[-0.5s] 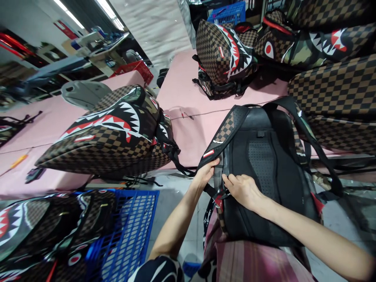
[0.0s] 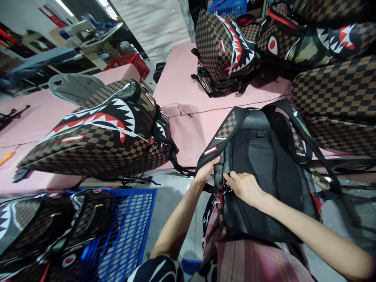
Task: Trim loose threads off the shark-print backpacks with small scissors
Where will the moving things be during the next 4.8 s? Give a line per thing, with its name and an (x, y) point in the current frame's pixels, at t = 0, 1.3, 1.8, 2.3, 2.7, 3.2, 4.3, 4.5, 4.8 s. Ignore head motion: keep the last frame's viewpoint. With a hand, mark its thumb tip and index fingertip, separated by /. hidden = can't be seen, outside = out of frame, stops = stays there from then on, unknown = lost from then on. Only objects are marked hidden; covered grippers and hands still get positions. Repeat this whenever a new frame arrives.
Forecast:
shark-print backpack with black padded back: (264, 172) hidden (253, 147) (262, 166) (276, 172) (286, 176) (290, 181) stops
small black thread scissors: (226, 186) (191, 105) (194, 101) (239, 139) (253, 150) (263, 160) (262, 161) (261, 161) (269, 152)
clear pen with black grip: (188, 114) (188, 114) (197, 101) (245, 140) (258, 150) (265, 156) (262, 153) (261, 152) (271, 145)
right hand: (229, 182)/(225, 177) (189, 108)/(195, 109) (191, 108)/(194, 111) (229, 137)/(229, 143) (242, 152)/(245, 154) (253, 158)/(259, 165) (254, 158)/(257, 165) (253, 158)/(256, 164) (258, 151)/(265, 159)

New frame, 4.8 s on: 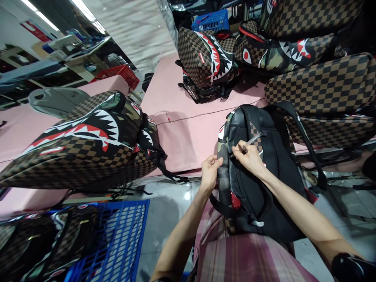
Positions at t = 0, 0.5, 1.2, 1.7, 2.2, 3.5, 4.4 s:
small black thread scissors: (242, 149) (236, 158) (236, 153) (238, 155) (238, 156) (236, 161) (248, 141)
clear pen with black grip: (249, 143) (241, 152) (240, 147) (241, 149) (241, 149) (239, 152) (248, 142)
left hand: (225, 158)/(221, 160) (224, 158)/(221, 159) (224, 157)/(221, 159) (224, 158)/(221, 159) (224, 157)/(221, 159) (222, 157)/(219, 158) (217, 153)/(216, 157)
right hand: (233, 149)/(240, 155) (228, 155)/(234, 161) (230, 151)/(235, 156) (229, 154)/(233, 159) (229, 154)/(234, 159) (227, 162)/(231, 166) (237, 139)/(240, 145)

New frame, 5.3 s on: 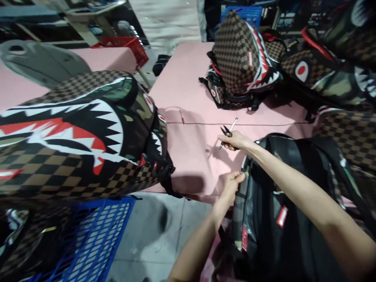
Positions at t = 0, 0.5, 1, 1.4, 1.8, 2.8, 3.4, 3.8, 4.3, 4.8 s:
shark-print backpack with black padded back: (294, 210) (271, 181) (283, 207) (290, 221) (296, 222) (292, 214) (301, 200) (311, 214) (305, 210) (303, 215)
small black thread scissors: (226, 132) (193, 124) outside outside outside (348, 224) outside outside outside outside
clear pen with black grip: (229, 132) (197, 123) (193, 128) stops
left hand: (246, 175)/(244, 179) (243, 164)/(242, 161) unknown
right hand: (217, 138)/(224, 145) (190, 129)/(196, 130) outside outside (364, 273)/(361, 259) (339, 219)/(330, 211) outside/(369, 263) outside outside/(277, 263) outside/(274, 280)

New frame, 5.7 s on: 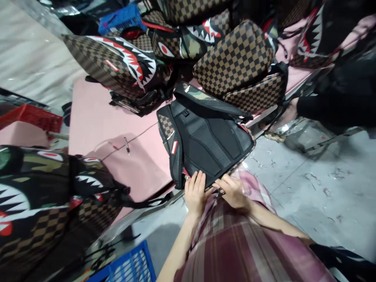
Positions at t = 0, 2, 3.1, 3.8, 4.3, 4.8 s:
shark-print backpack with black padded back: (206, 139) (200, 155) (204, 149) (199, 152) (205, 159) (209, 159)
small black thread scissors: (220, 190) (219, 164) (254, 146) (246, 127) (230, 155) (249, 139)
left hand: (211, 186)/(205, 173) (197, 192)/(200, 191) (175, 183)/(174, 173) (142, 184)/(133, 175) (181, 129)/(183, 120) (189, 149)/(193, 139)
right hand: (216, 183)/(214, 183) (204, 160)/(199, 161) (244, 148)/(248, 140) (230, 132)/(235, 121) (218, 159)/(218, 154) (242, 145)/(242, 149)

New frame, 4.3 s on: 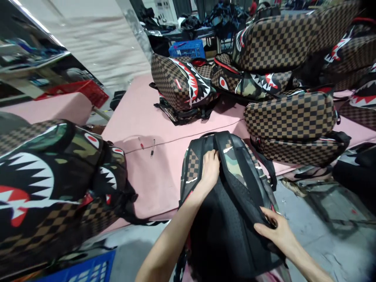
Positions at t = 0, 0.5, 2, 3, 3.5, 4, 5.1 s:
shark-print backpack with black padded back: (230, 205) (233, 204) (230, 213) (238, 213) (228, 189) (228, 189) (227, 193)
small black thread scissors: (270, 222) (292, 207) (291, 196) (286, 196) (281, 196) (272, 197) (276, 187)
clear pen with black grip: (153, 149) (153, 149) (153, 149) (153, 149) (188, 161) (245, 180) (287, 194)
left hand: (217, 162)/(221, 153) (217, 186)/(224, 176) (164, 194)/(175, 186) (184, 193)/(189, 194) unknown
right hand: (256, 224)/(252, 210) (283, 211)/(278, 214) (290, 182)/(276, 177) (276, 192)/(270, 188) unknown

